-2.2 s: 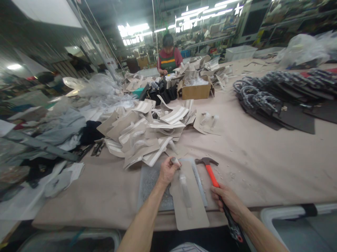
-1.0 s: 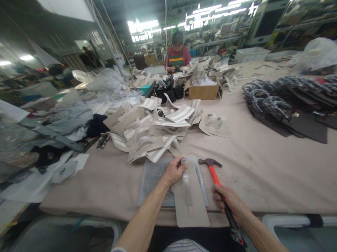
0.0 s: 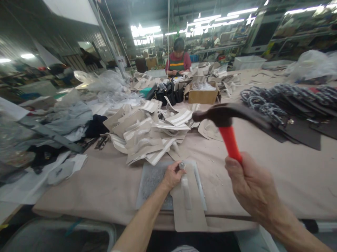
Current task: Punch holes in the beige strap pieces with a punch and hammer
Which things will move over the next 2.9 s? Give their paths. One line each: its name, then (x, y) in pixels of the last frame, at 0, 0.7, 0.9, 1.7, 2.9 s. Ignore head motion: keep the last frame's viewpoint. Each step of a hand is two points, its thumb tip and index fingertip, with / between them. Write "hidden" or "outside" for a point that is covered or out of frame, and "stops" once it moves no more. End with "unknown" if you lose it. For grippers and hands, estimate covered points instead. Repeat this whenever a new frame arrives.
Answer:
claw hammer with red and black handle: (236, 161) (223, 191) (224, 194) stops
metal hole punch: (182, 166) (181, 167) (182, 168) (164, 162) (183, 164)
beige panel with strap handle: (189, 197) (189, 197) (189, 199) (181, 197) (193, 198)
left hand: (185, 172)/(185, 169) (185, 172)/(185, 169) (185, 173)/(185, 170) (170, 162)/(169, 161) (190, 168)/(187, 164)
right hand: (222, 165)/(224, 172) (222, 191)/(222, 194) (195, 192)/(194, 181) (192, 195)/(184, 193) (220, 193)/(222, 192)

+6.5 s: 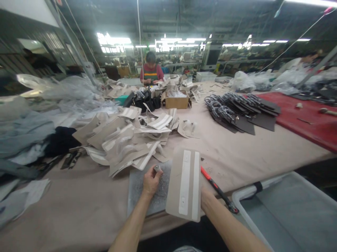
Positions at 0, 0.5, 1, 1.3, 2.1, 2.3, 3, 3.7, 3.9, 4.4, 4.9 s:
claw hammer with red and black handle: (213, 183) (213, 183) (213, 183) (213, 183) (213, 183) (213, 183) (208, 173) (203, 174) (199, 163) (206, 145) (198, 169)
metal hole punch: (156, 169) (157, 168) (158, 168) (158, 167) (151, 168) (157, 165) (165, 164) (169, 167) stops
beige panel with strap handle: (163, 153) (162, 152) (162, 152) (162, 152) (175, 181) (177, 192) stops

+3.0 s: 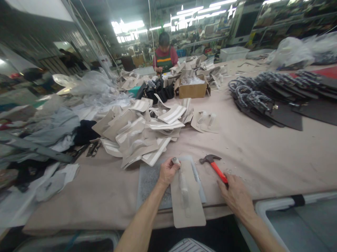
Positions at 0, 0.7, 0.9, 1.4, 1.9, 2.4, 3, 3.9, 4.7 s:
claw hammer with red and black handle: (225, 180) (218, 181) (212, 170) (222, 154) (213, 172) (220, 177) (220, 177) (218, 179) (238, 154)
metal hole punch: (174, 161) (179, 166) (178, 163) (179, 164) (179, 165) (171, 158) (178, 162) (180, 163) (183, 166)
left hand: (180, 164)/(179, 161) (182, 168)/(182, 167) (182, 167)/(182, 165) (182, 168)/(182, 167) (182, 169)/(182, 167) (177, 159)/(175, 157) (184, 164)/(182, 161) (185, 168)/(184, 164) (186, 171)/(186, 170)
right hand: (220, 180)/(222, 175) (213, 178)/(215, 182) (207, 170)/(210, 177) (214, 159)/(213, 164) (213, 174)/(215, 177) (186, 194)/(180, 190) (183, 181)/(185, 177) (218, 181)/(219, 184) (225, 160)/(226, 166)

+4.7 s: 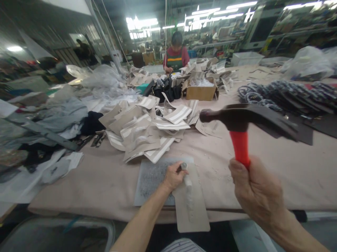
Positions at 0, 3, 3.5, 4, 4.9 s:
claw hammer with red and black handle: (243, 161) hidden hidden (221, 174) (221, 174)
metal hole punch: (184, 167) hidden hidden (167, 162) (180, 161)
beige panel with strap handle: (209, 127) hidden hidden (201, 174) (189, 193)

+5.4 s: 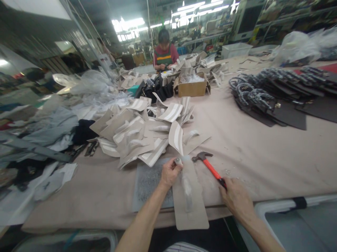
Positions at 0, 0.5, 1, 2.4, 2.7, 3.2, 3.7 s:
claw hammer with red and black handle: (218, 177) (215, 178) (228, 167) (223, 181) (223, 181) (219, 178) (219, 179)
metal hole punch: (177, 162) (180, 163) (181, 164) (164, 153) (174, 159) (176, 160) (178, 161)
beige panel with strap handle: (190, 195) (190, 195) (190, 195) (180, 181) (190, 193) stops
left hand: (183, 165)/(181, 162) (184, 168)/(184, 167) (184, 169)/(184, 168) (173, 157)/(171, 154) (181, 162)/(178, 159) (181, 164)/(180, 161) (182, 165)/(181, 162)
right hand: (222, 184)/(222, 182) (213, 176)/(217, 185) (224, 172)/(227, 178) (193, 180)/(190, 179) (185, 183)/(187, 172) (209, 176)/(212, 172) (216, 184)/(219, 186)

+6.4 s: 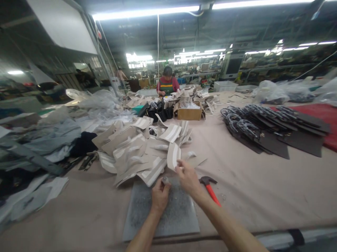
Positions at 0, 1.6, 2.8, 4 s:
claw hammer with red and black handle: (216, 200) (216, 200) (216, 200) (204, 200)
metal hole punch: (164, 181) (159, 181) (173, 184) (176, 188)
beige panel with strap handle: (192, 159) (194, 238) (184, 226) (184, 228)
beige panel with white stripes: (174, 157) (178, 162) stops
left hand: (170, 182)/(168, 178) (167, 181)/(166, 180) (180, 188)/(178, 187) (180, 194)/(181, 192)
right hand: (177, 169)/(175, 163) (192, 218)/(188, 208) (185, 207)/(183, 197) (204, 200)/(210, 208)

